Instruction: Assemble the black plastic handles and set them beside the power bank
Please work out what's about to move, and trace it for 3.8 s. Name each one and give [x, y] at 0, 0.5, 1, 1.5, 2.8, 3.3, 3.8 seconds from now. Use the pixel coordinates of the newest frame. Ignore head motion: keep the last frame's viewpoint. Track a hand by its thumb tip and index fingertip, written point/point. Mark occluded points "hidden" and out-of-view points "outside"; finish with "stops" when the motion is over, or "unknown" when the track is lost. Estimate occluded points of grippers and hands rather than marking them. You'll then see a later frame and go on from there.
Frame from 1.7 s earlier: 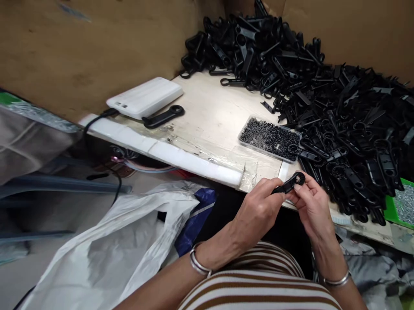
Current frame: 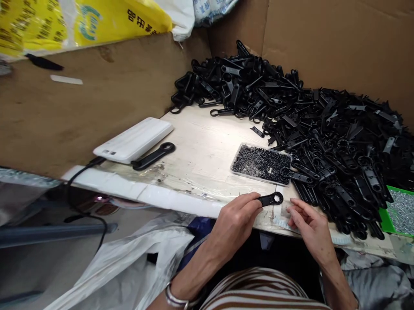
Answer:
clear tray of small black parts: [261, 164] [261, 164] [261, 164] [261, 165] [250, 167] [243, 161] [335, 188]
left hand: [260, 205]/[263, 209] [266, 206]/[270, 206] [272, 202]/[274, 205] [247, 150]/[250, 149] [231, 140]/[233, 145] [239, 131]/[235, 138] [338, 157]/[324, 160]
right hand: [290, 209]/[288, 201] [303, 206]/[295, 196] [310, 211]/[303, 204] [309, 219]/[304, 213] [296, 189]/[291, 176] [307, 189]/[296, 179] [408, 227]/[371, 202]

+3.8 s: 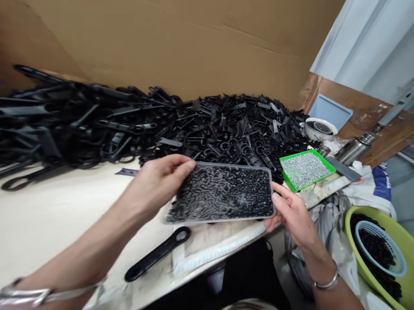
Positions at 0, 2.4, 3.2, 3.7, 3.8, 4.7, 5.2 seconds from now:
bunch of black plastic covers: hidden [147, 163] [171, 160] [147, 176] [144, 178] [152, 180] [154, 180]
left hand: [196, 166]/[195, 172] [96, 208]/[115, 205] [150, 173]/[153, 151] [124, 194]/[141, 187] [117, 192]/[132, 191] [118, 190]/[131, 172] [121, 186]/[131, 172]
right hand: [271, 195]/[264, 183] [245, 122]/[246, 121] [201, 153]/[192, 143] unknown

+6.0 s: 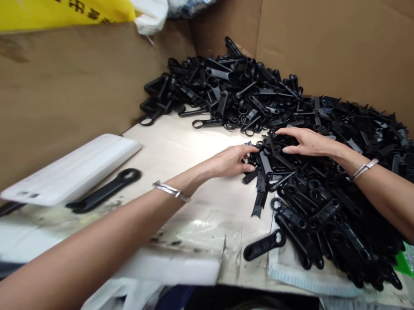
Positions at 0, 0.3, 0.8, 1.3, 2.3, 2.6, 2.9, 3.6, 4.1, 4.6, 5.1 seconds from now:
black plastic ring-end handle: [265, 245] [265, 245] [272, 245] [271, 252] [238, 259] [248, 261] [258, 259] [272, 233] [264, 232] [268, 251] [269, 253]
black plastic handle cover: hidden hidden hidden hidden hidden [264, 225] [272, 245] [279, 231] [264, 229] hidden hidden
bunch of black plastic covers: [269, 161] [260, 169] [253, 166] stops
left hand: [255, 166]/[259, 151] [242, 174]/[252, 164] [259, 254]/[257, 250] [260, 261]/[257, 231] [241, 266]/[261, 239] [266, 279]/[271, 246] [269, 261]/[282, 238] [281, 266]/[286, 240] [261, 260]/[279, 250] [278, 268]/[277, 263] [273, 271]/[282, 251]
right hand: [285, 149]/[275, 132] [270, 163]/[257, 149] [320, 208]/[308, 187] [276, 268]/[266, 245] [289, 233]/[273, 235] [270, 236]/[260, 218] [293, 232]/[291, 224] [287, 234]/[295, 209] [269, 244]/[275, 217] [272, 250]/[267, 226] [278, 245]/[273, 226]

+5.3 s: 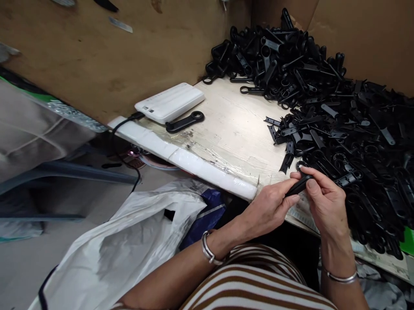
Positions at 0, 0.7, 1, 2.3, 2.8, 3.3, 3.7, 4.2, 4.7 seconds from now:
black plastic ring-end handle: [297, 187] [298, 191] [301, 194] [298, 187] [304, 176] [304, 179] [310, 189] stops
left hand: [298, 197]/[305, 193] [297, 196]/[303, 193] [299, 200]/[307, 194] [303, 193]/[304, 187] [315, 191]/[305, 167] [308, 192]/[308, 190] [306, 205]/[314, 191] [300, 203]/[315, 191] [302, 200]/[311, 199]
right hand: [306, 180]/[301, 168] [300, 193]/[298, 179] [303, 195]/[303, 181] [312, 191]/[315, 181] [312, 187]/[313, 181] [311, 190]/[317, 174] [308, 194]/[310, 179] [304, 196]/[308, 186] [305, 197]/[309, 185]

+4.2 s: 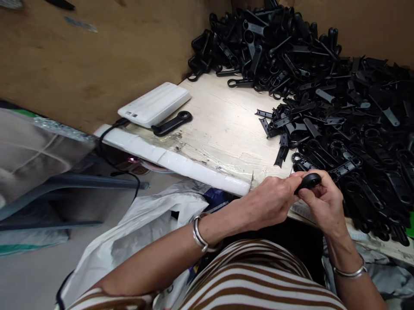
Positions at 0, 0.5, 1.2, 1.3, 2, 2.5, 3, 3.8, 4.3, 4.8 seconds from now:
black plastic ring-end handle: [305, 183] [306, 184] [295, 186] [294, 188] [298, 180] [293, 180] [300, 200] outside hidden hidden
black plastic ring-end handle: hidden hidden hidden hidden hidden hidden [318, 179] [318, 179] [312, 180] [309, 183]
left hand: [295, 197]/[310, 183] [297, 193]/[306, 192] [290, 196]/[301, 188] [287, 195]/[299, 189] [287, 185]/[292, 170] [296, 186]/[302, 191] [294, 206]/[298, 208] [288, 178]/[292, 174] [298, 174]/[301, 170] [293, 181]/[298, 182]
right hand: [298, 189]/[302, 178] [299, 191]/[302, 178] [291, 190]/[291, 183] [290, 190]/[289, 184] [298, 183]/[304, 176] [304, 189]/[305, 183] [297, 196]/[290, 190] outside unknown

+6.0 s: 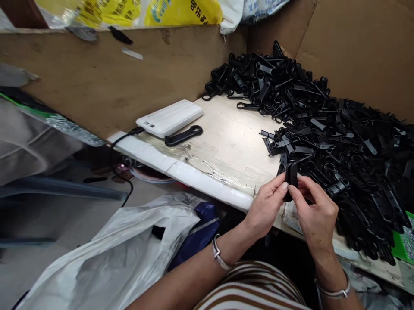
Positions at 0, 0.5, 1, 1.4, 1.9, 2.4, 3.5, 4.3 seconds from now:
black plastic ring-end handle: [289, 183] [287, 176] [294, 185] [295, 189] [264, 173] [211, 147] [209, 151] [209, 151]
black plastic handle cover: hidden hidden hidden hidden hidden hidden [295, 202] [303, 181]
left hand: [294, 183]/[301, 173] [290, 181]/[297, 171] [292, 195]/[299, 187] [293, 198]/[299, 194] [260, 177]/[265, 174] [225, 149]/[227, 150] [296, 178]/[290, 169] [287, 176]/[290, 172]
right hand: [293, 187]/[294, 178] [288, 195]/[287, 177] [297, 183]/[292, 167] [300, 186]/[297, 178] [299, 185]/[295, 176] [305, 155]/[303, 150] [299, 210]/[288, 203] [301, 181]/[300, 176]

